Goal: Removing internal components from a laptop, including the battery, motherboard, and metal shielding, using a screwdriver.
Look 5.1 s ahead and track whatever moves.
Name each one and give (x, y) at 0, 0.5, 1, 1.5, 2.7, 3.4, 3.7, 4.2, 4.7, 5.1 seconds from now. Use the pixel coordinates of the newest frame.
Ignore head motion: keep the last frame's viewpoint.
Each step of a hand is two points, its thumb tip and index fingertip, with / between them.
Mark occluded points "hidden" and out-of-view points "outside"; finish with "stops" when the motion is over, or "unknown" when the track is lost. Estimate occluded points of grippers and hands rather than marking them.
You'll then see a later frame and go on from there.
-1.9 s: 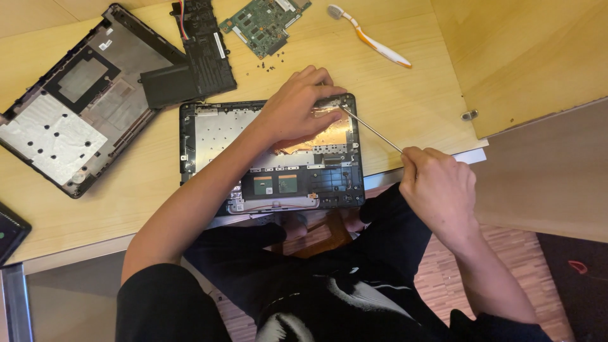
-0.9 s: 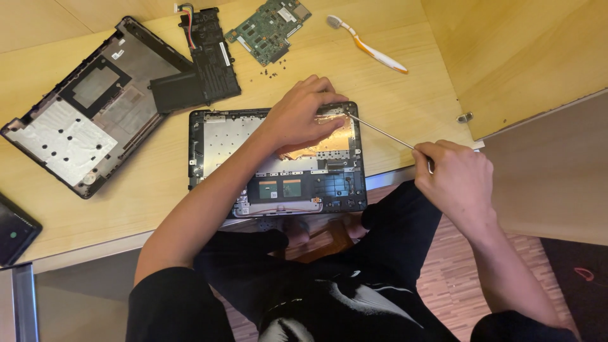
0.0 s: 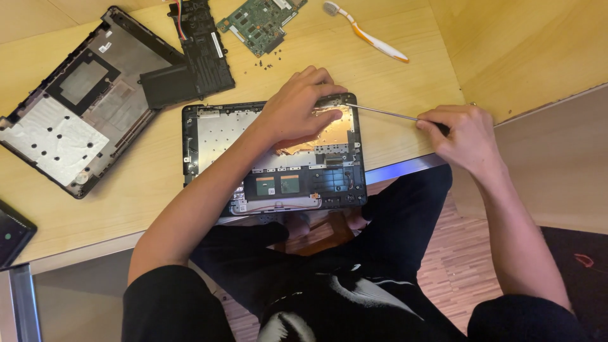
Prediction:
black-handled screwdriver: (410, 118) (414, 114) (413, 117) (415, 122) (411, 115) (414, 115) (415, 119) (415, 125) (413, 135) (408, 138)
left hand: (342, 114)/(347, 91) (344, 115)/(347, 91) (346, 114)/(347, 91) (346, 115)/(347, 91) (343, 114)/(346, 91) (345, 114)/(347, 90) (346, 113)/(347, 90) (332, 109)/(334, 98) (338, 97)/(330, 100) (337, 99)/(333, 99)
right hand: (425, 120)/(420, 124) (428, 114)/(423, 121) (427, 117)/(423, 122) (432, 125)/(429, 132) (426, 118)/(421, 124) (428, 114)/(427, 125) (430, 118)/(430, 131) (434, 124)/(435, 141) (424, 137)/(423, 146) (425, 141)/(429, 160)

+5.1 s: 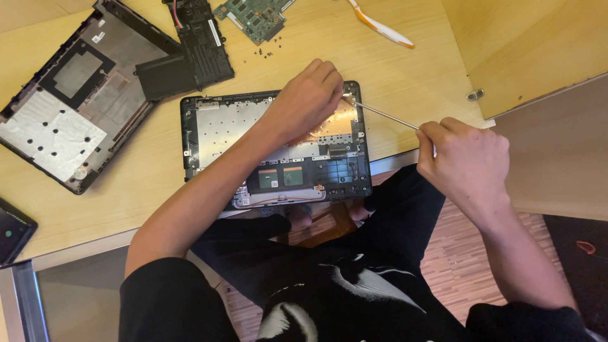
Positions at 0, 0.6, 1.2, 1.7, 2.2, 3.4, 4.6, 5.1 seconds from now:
black-handled screwdriver: (414, 127) (384, 144) (384, 160) (390, 131) (390, 153) (362, 78) (377, 76) (345, 62)
left hand: (339, 89)/(335, 88) (332, 102)/(332, 74) (333, 100)/(334, 73) (332, 98)/(332, 71) (333, 99)/(330, 72) (202, 104)/(196, 41) (250, 100)/(253, 82) (281, 100)/(280, 96)
right hand: (432, 131)/(435, 150) (407, 162)/(408, 166) (396, 179)/(393, 155) (420, 124)/(416, 145) (412, 164)/(406, 156) (398, 85)/(388, 70) (399, 96)/(393, 76) (351, 84)/(339, 77)

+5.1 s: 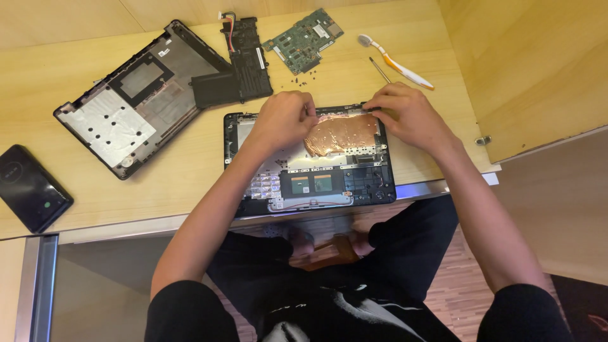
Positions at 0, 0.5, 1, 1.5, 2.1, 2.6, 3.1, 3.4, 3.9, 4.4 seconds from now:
black-handled screwdriver: (391, 84) (391, 84) (391, 84) (391, 99) (386, 74) (367, 34) (359, 51) (373, 41) (361, 36) (357, 31)
left hand: (312, 121)/(312, 118) (313, 120)/(312, 116) (314, 121)/(315, 113) (313, 120)/(314, 111) (360, 100)/(368, 85) (358, 98)/(362, 96) (357, 106)/(352, 101) (357, 108)/(362, 101) stops
right hand: (376, 115)/(366, 108) (365, 115)/(368, 114) (412, 92)/(411, 83) (409, 113)/(401, 114) (394, 65)/(388, 73) (352, 70)/(354, 71) (349, 85)/(347, 85) (358, 88)/(355, 79) (360, 88)/(355, 70) (355, 90)/(357, 71)

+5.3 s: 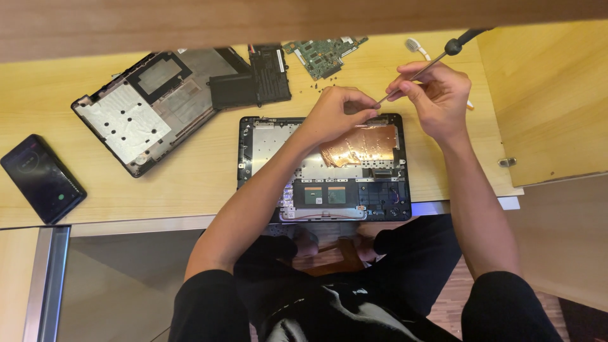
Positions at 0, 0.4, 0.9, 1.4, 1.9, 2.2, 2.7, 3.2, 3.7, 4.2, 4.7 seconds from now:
black-handled screwdriver: (441, 56) (458, 54) (436, 62) (431, 61) (409, 66) (307, 49) (278, 79) (275, 85) (276, 86) (271, 86) (276, 94)
left hand: (377, 114)/(380, 109) (377, 106)/(375, 106) (323, 82)/(305, 83) (312, 67)/(305, 75) (234, 139)/(234, 113) (267, 159)/(247, 120) (274, 125)/(275, 114) (274, 129)/(276, 120) (272, 128)/(274, 119) (274, 128)/(273, 121) (277, 130)/(268, 127)
right hand: (398, 79)/(400, 72) (410, 72)/(412, 56) (409, 69)/(410, 57) (408, 71)/(405, 57) (379, 74)/(370, 76) (294, 74)/(287, 85) (266, 104)/(265, 105) (266, 109)/(264, 111) (265, 107)/(265, 110) (263, 109)/(261, 112) (262, 126)/(257, 120)

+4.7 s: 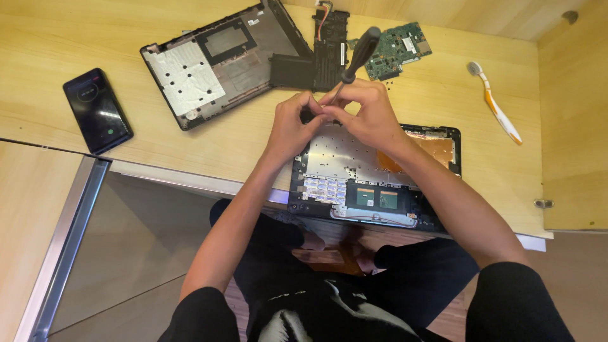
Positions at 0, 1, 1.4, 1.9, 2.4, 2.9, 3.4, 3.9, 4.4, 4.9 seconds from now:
black-handled screwdriver: (345, 82) (347, 75) (355, 82) (367, 86) (399, 71) (397, 71) (435, 48) (534, 27) (437, 54) (462, 75)
left hand: (330, 118)/(322, 113) (331, 118)/(328, 110) (334, 121)/(329, 110) (310, 116)/(329, 107) (326, 112)/(327, 108) (317, 114)/(320, 110) (322, 119)/(319, 120) (362, 82)/(361, 84) (349, 81)/(352, 87) (356, 82)/(355, 79)
right hand: (322, 110)/(320, 103) (328, 104)/(320, 89) (330, 102)/(319, 100) (337, 106)/(325, 99) (353, 91)/(344, 81) (352, 90)/(344, 83) (379, 67)/(374, 62) (481, 28)/(481, 26) (470, 57)/(482, 42) (475, 67)/(459, 53)

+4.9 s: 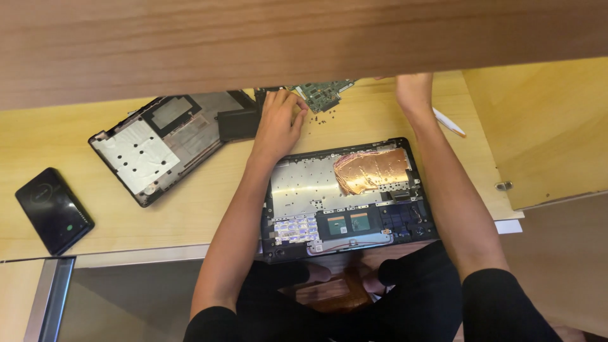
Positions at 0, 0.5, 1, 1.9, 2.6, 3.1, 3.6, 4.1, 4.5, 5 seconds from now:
black-handled screwdriver: (396, 84) (426, 98) (437, 64) (482, 288) (460, 202) (454, 196) (456, 200) (451, 193) (455, 190) (459, 194)
open laptop chassis with copper foil: (346, 199) (346, 199) (346, 199) (350, 197) (335, 197) (331, 194) (333, 195) (333, 197) (339, 201) (355, 209)
left hand: (304, 113)/(302, 111) (327, 128)/(331, 128) (306, 108)/(312, 112) (383, 185)/(393, 142) (401, 166)/(408, 157) (400, 167)/(405, 154) (401, 167)/(404, 156) (403, 171)/(394, 157) (387, 148)/(393, 156) (410, 149)/(410, 138)
right hand: (404, 75)/(386, 67) (411, 68)/(389, 71) (407, 44)/(397, 56) (489, 322)/(492, 268) (486, 221)/(460, 198) (489, 215)/(455, 194) (486, 222)/(455, 196) (486, 216)/(449, 189) (489, 213)/(453, 185) (477, 217)/(448, 184)

